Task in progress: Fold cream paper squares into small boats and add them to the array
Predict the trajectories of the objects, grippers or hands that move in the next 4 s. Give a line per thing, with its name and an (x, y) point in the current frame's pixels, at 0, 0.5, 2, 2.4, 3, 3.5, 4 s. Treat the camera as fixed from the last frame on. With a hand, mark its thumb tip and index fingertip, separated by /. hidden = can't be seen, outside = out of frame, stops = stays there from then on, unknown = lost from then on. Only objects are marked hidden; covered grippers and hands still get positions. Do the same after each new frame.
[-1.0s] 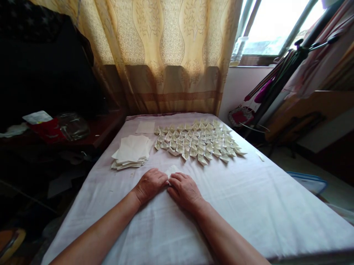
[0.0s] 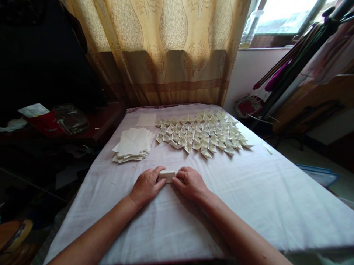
left hand: (163, 179)/(165, 171) (164, 176)/(165, 169) (168, 189)/(172, 175) (168, 189)/(170, 176) (156, 182)/(164, 179) (163, 175)/(162, 168) (161, 176)/(165, 173)
right hand: (173, 178)/(175, 182) (174, 177)/(178, 183) (176, 176)/(175, 177) (173, 177)/(174, 176) (178, 180)/(174, 180) (174, 174)/(174, 172) (174, 172)/(173, 173)

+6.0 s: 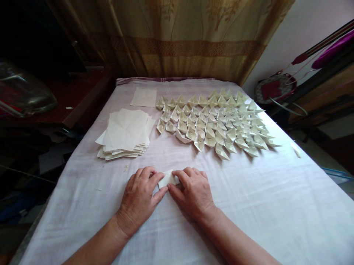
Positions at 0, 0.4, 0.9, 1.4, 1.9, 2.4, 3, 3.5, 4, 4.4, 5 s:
folded cream paper: (167, 180) (167, 180) (167, 179) (173, 176) (168, 178) (169, 177) (177, 170) stops
left hand: (165, 185)/(165, 176) (161, 186)/(164, 176) (156, 187)/(161, 176) (180, 207)/(177, 177) (158, 210)/(166, 186) (159, 210)/(168, 186) (172, 187)/(172, 181) (172, 175)/(176, 162) (172, 173)/(175, 168) (173, 176)/(181, 174) (177, 185)/(177, 180)
right hand: (170, 183)/(173, 176) (177, 179)/(172, 174) (177, 180)/(174, 173) (177, 180)/(174, 174) (177, 180)/(174, 173) (180, 178)/(176, 172) (188, 174)/(184, 162) (186, 175)/(186, 175) (186, 178)/(185, 175) (188, 177)/(184, 177) (184, 182)/(180, 182)

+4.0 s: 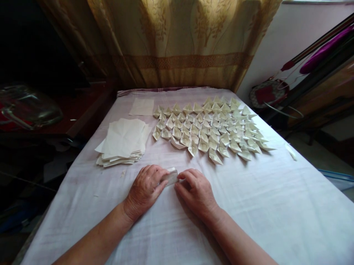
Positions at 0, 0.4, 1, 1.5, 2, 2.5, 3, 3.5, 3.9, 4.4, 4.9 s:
left hand: (166, 179)/(169, 174) (166, 181)/(172, 179) (170, 190)/(171, 185) (168, 182)/(170, 177) (169, 185)/(175, 181) (169, 185)/(174, 181) (167, 185)/(174, 180) (167, 187)/(174, 180) (164, 197)/(172, 184) (159, 200)/(165, 188) (168, 197)/(168, 188)
right hand: (180, 183)/(179, 181) (181, 183)/(177, 183) (178, 188)/(173, 187) (178, 179)/(178, 183) (178, 179)/(179, 181) (179, 178)/(179, 181) (178, 178)/(180, 182) (177, 178)/(179, 182) (178, 178)/(179, 181) (177, 179)/(179, 181) (179, 177)/(178, 178)

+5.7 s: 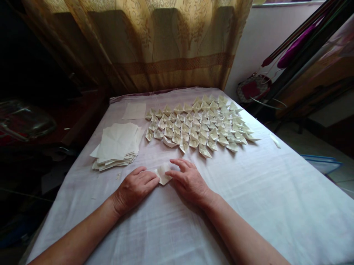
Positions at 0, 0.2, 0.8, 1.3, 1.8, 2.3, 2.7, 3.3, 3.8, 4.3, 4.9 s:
folded cream paper: (164, 174) (158, 178) (155, 179) (153, 178) (153, 178) (153, 177) (153, 178) (156, 178) (156, 178) (156, 177) (159, 174)
left hand: (154, 181)/(160, 181) (148, 183)/(154, 183) (147, 196)/(157, 190) (144, 196)/(155, 189) (146, 196)/(157, 188) (147, 196)/(157, 190) (150, 196)/(158, 191) (152, 196)/(158, 192) (149, 197)/(157, 193) (155, 190)/(160, 184) (149, 180)/(153, 183)
right hand: (176, 179)/(165, 174) (166, 184)/(163, 182) (162, 190)/(159, 190) (160, 178)/(162, 182) (160, 178)/(162, 182) (160, 178)/(162, 181) (160, 179)/(160, 179) (169, 174)/(168, 174) (166, 177)/(166, 178) (166, 177)/(163, 175) (178, 178)/(165, 169)

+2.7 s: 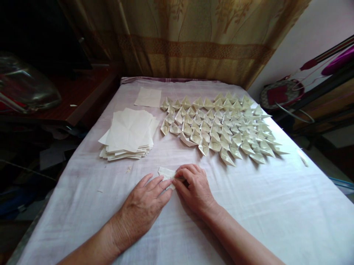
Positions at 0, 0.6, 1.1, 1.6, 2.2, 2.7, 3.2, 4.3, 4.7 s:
folded cream paper: (167, 177) (172, 178) (171, 178) (172, 178) (176, 175) (174, 187) (174, 190) (179, 191) (179, 191)
left hand: (164, 198)/(172, 192) (166, 198)/(172, 194) (164, 199)/(171, 195) (171, 192)/(176, 186) (166, 181)/(170, 184) (166, 183)/(173, 183) (164, 200)/(170, 190) (170, 201)/(174, 186) (171, 198)/(176, 187)
right hand: (174, 180)/(176, 180) (186, 175)/(185, 176) (182, 179)/(182, 180) (182, 179)/(179, 176) (195, 182)/(182, 170) (181, 186)/(179, 187) (175, 203)/(175, 191) (192, 198)/(180, 191) (192, 200)/(180, 190)

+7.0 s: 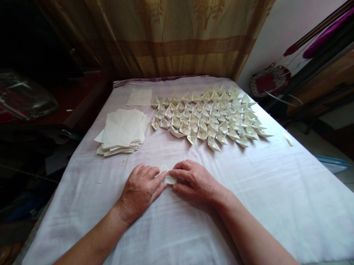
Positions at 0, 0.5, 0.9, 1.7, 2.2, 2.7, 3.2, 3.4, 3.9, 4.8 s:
left hand: (165, 182)/(168, 173) (163, 181)/(168, 175) (160, 179)/(165, 175) (163, 186)/(166, 176) (157, 180)/(157, 181) (153, 175)/(150, 179) (151, 175)/(151, 176) (150, 175)/(153, 176) (153, 176)/(154, 177) (164, 176)/(163, 166)
right hand: (175, 184)/(167, 175) (173, 181)/(170, 179) (177, 183)/(169, 176) (174, 182)/(171, 182) (173, 176)/(174, 181) (174, 174)/(175, 179) (175, 173)/(174, 176) (173, 175)/(170, 179) (167, 174)/(171, 175) (177, 173)/(175, 175)

